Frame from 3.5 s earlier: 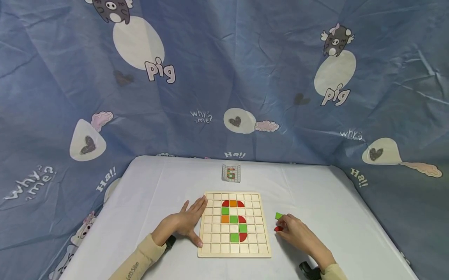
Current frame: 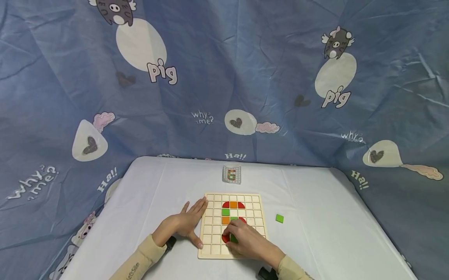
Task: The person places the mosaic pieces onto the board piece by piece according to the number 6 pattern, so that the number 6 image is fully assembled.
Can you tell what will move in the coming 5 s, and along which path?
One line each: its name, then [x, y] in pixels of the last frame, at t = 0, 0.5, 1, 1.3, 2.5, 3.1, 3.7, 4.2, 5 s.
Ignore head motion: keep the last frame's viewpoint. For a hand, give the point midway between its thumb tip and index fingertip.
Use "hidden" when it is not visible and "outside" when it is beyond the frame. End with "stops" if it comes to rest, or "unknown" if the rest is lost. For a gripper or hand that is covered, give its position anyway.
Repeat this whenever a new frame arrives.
green square mosaic piece: [279, 219] [279, 219] [279, 219] [279, 219] [279, 218] [279, 218] [271, 215] [252, 217] [228, 227]
right hand: [220, 240] [220, 240] [221, 239] [226, 235] [275, 218] [276, 220] [267, 215] [248, 218] [223, 228]

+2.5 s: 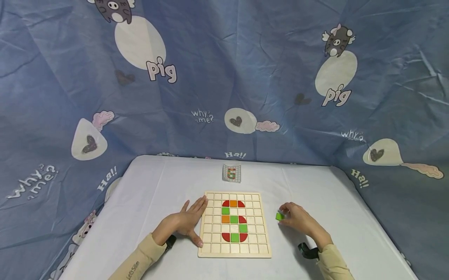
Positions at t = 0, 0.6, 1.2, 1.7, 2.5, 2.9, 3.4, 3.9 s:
green square mosaic piece: [279, 216] [279, 217] [271, 213] [252, 216] [228, 225] [226, 227] stops
right hand: [275, 217] [276, 218] [267, 214] [248, 216] [223, 227] stops

